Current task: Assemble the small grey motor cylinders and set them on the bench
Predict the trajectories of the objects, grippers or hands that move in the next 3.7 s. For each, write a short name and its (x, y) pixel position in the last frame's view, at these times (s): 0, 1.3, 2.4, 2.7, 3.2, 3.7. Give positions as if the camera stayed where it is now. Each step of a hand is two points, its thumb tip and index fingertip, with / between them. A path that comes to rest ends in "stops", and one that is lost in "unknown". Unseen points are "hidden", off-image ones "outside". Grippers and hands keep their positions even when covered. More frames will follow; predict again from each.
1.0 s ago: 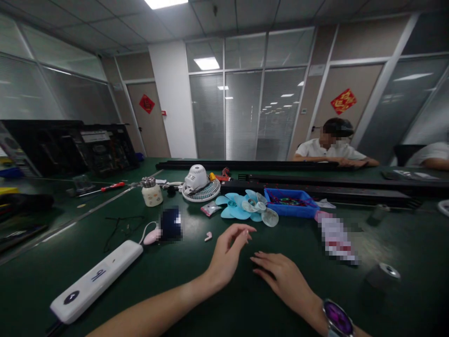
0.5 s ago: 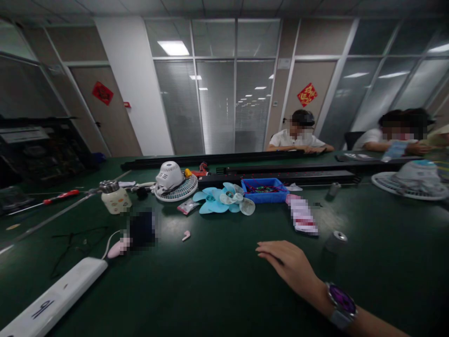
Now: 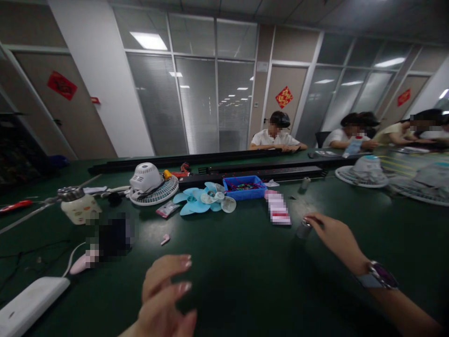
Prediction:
grey metal motor cylinder: (304, 229) (237, 249) (231, 250) (300, 229) (310, 233) (310, 233)
left hand: (140, 271)/(135, 255) (169, 245)/(168, 233) (168, 250)/(169, 244) (164, 242)/(166, 236) (152, 236)/(156, 234) (153, 239)/(157, 235)
right hand: (266, 219)/(261, 218) (181, 261)/(183, 247) (180, 259)/(183, 243) (247, 229)/(250, 223) (229, 245)/(225, 224) (176, 254)/(162, 252)

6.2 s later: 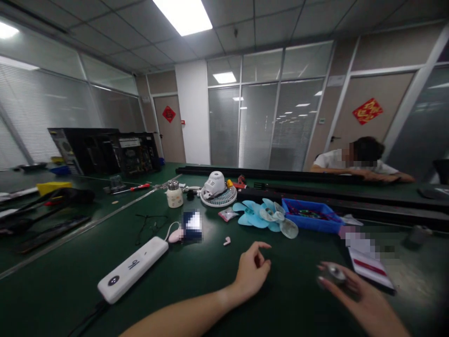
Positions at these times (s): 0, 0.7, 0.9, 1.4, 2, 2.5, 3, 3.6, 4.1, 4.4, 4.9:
grey metal motor cylinder: hidden (287, 276) (292, 278) (318, 297) outside outside outside outside outside (393, 327) (339, 311)
left hand: (225, 263)/(227, 249) (236, 258)/(236, 240) (243, 269)/(247, 261) (235, 263)/(237, 261) (218, 246)/(222, 246) (215, 244)/(216, 244) (218, 246)/(218, 246) (220, 249)/(219, 248) (222, 251)/(222, 250) (241, 270)/(243, 263) (249, 272)/(248, 270)

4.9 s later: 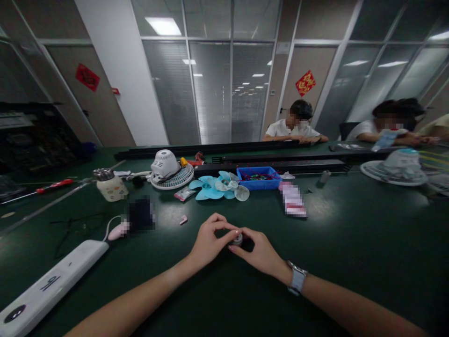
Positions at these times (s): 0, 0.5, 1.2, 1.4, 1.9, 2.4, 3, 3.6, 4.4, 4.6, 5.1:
grey metal motor cylinder: (237, 239) (241, 240) (334, 222) (337, 225) (337, 225) (337, 225) (338, 224) (244, 234) (239, 231) (264, 223) (331, 221)
left hand: (191, 229)/(192, 227) (183, 230)/(184, 225) (162, 212)/(159, 208) (162, 212)/(158, 208) (163, 213)/(159, 209) (163, 214)/(160, 209) (165, 216)/(161, 210) (181, 228)/(183, 220) (181, 225)/(183, 224) (181, 226)/(182, 220) (171, 216)/(173, 210)
right hand: (185, 249)/(185, 238) (188, 248)/(187, 233) (276, 220)/(285, 210) (238, 230)/(241, 209) (193, 231)/(192, 227) (288, 214)/(286, 213) (277, 223)/(279, 214) (188, 242)/(187, 227) (186, 241)/(187, 227) (215, 228)/(214, 216) (279, 221)/(283, 214)

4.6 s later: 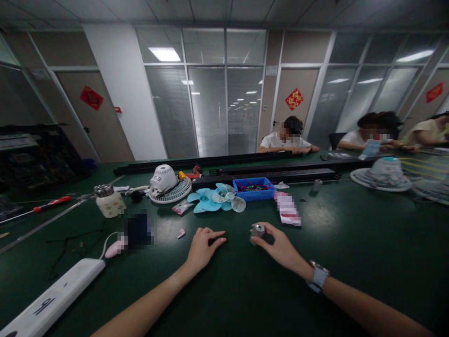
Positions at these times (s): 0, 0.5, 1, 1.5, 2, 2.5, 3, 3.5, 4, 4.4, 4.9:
grey metal motor cylinder: (257, 232) (321, 229) (319, 228) (319, 228) (319, 228) (319, 228) (319, 228) (319, 228) (319, 228) (319, 228) (281, 233)
left hand: (177, 238)/(179, 232) (168, 229)/(170, 223) (165, 230)/(166, 225) (166, 231)/(167, 225) (166, 233)/(166, 225) (166, 234)/(167, 225) (166, 233)/(165, 227) (166, 236)/(167, 232) (169, 240)/(170, 236) (170, 243)/(171, 239) (179, 246)/(179, 239)
right hand: (210, 238)/(209, 227) (271, 230)/(275, 223) (182, 251)/(172, 238) (190, 241)/(182, 237) (273, 218)/(272, 214) (274, 218)/(273, 213) (275, 218)/(274, 212) (271, 218)/(272, 213) (275, 217)/(273, 214) (271, 221)/(272, 215) (228, 244)/(228, 232)

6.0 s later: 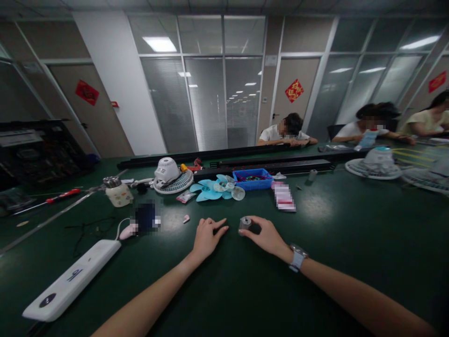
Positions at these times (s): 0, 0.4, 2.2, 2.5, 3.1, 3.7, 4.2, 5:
grey metal motor cylinder: (245, 225) (314, 208) (313, 211) (313, 211) (280, 219) (239, 228) (236, 230) (257, 216)
left hand: (180, 226)/(181, 219) (175, 221)/(177, 218) (173, 219)/(172, 216) (173, 220)/(172, 216) (173, 220)/(172, 217) (187, 232)/(189, 223) (191, 228)/(192, 225) (181, 227)/(182, 221)
right hand: (196, 230)/(197, 220) (260, 207)/(267, 207) (272, 203)/(272, 200) (270, 203)/(271, 202) unknown

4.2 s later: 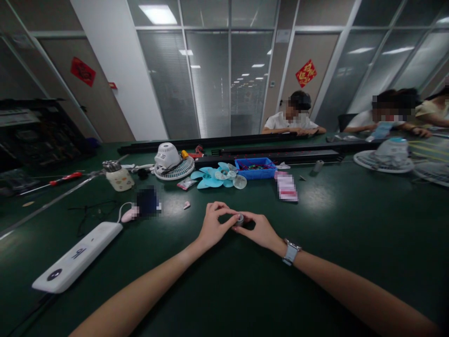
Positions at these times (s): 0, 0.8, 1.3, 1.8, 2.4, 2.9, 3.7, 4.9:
grey metal motor cylinder: (239, 221) (262, 208) (323, 202) (320, 200) (320, 200) (320, 200) (321, 202) (239, 227)
left hand: (192, 217)/(193, 213) (181, 215)/(183, 210) (164, 211)/(174, 208) (162, 213)/(171, 212) (164, 213)/(172, 213) (165, 214)/(172, 213) (165, 214)/(173, 211) (182, 214)/(185, 212)
right hand: (189, 229)/(187, 217) (214, 212)/(214, 201) (271, 199)/(280, 194) (186, 221)/(184, 212) (259, 193)/(258, 190) (283, 194)/(283, 193) (260, 195)/(263, 193) (191, 237)/(190, 222)

